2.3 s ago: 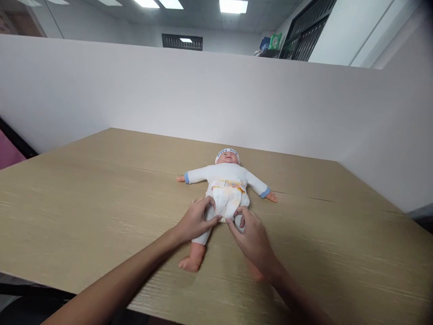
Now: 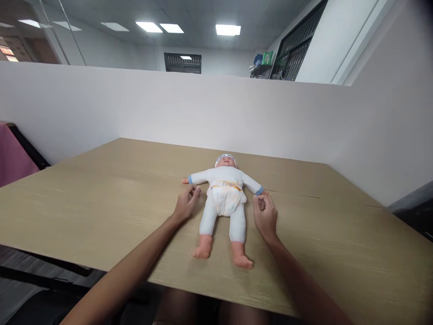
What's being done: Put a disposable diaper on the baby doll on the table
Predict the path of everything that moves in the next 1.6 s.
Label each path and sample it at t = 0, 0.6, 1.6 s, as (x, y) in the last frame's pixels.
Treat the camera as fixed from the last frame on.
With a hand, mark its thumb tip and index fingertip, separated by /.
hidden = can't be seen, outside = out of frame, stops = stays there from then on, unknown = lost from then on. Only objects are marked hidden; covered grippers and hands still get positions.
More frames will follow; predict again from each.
baby doll in white outfit: (226, 186) (225, 187) outside
left hand: (199, 189)/(201, 194) (205, 181)/(203, 169) outside
right hand: (255, 197)/(255, 203) (246, 186)/(250, 181) outside

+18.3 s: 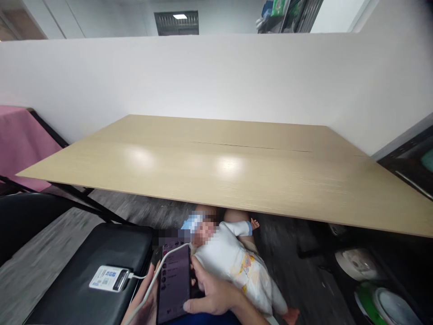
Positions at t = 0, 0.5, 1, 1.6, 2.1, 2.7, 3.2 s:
black smartphone: (174, 283) (161, 261) (150, 242) (158, 254) (156, 274) (161, 266) (163, 265)
right hand: (184, 318)/(175, 267) (187, 228)/(185, 225) (168, 220)/(167, 211) (173, 222)/(169, 219) (163, 271)/(171, 234) (161, 298)/(170, 237) (166, 289)/(172, 238)

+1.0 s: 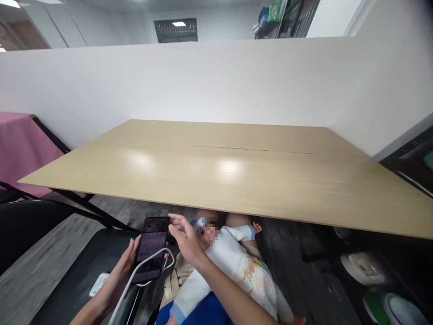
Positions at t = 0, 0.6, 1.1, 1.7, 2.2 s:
black smartphone: (152, 249) (160, 262) (158, 282) (163, 274) (165, 273)
left hand: (141, 237)/(150, 231) (148, 252)/(156, 242) unknown
right hand: (169, 226)/(169, 217) (175, 228)/(171, 224) (165, 280)/(173, 240) (163, 308)/(172, 243) (168, 299)/(174, 245)

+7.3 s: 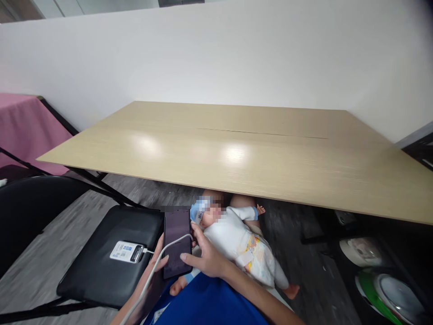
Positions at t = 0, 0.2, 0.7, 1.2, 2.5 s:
right hand: (180, 259)/(183, 225) (181, 257)/(182, 225) (184, 256)/(182, 225) (182, 263)/(182, 225) (185, 249)/(181, 227)

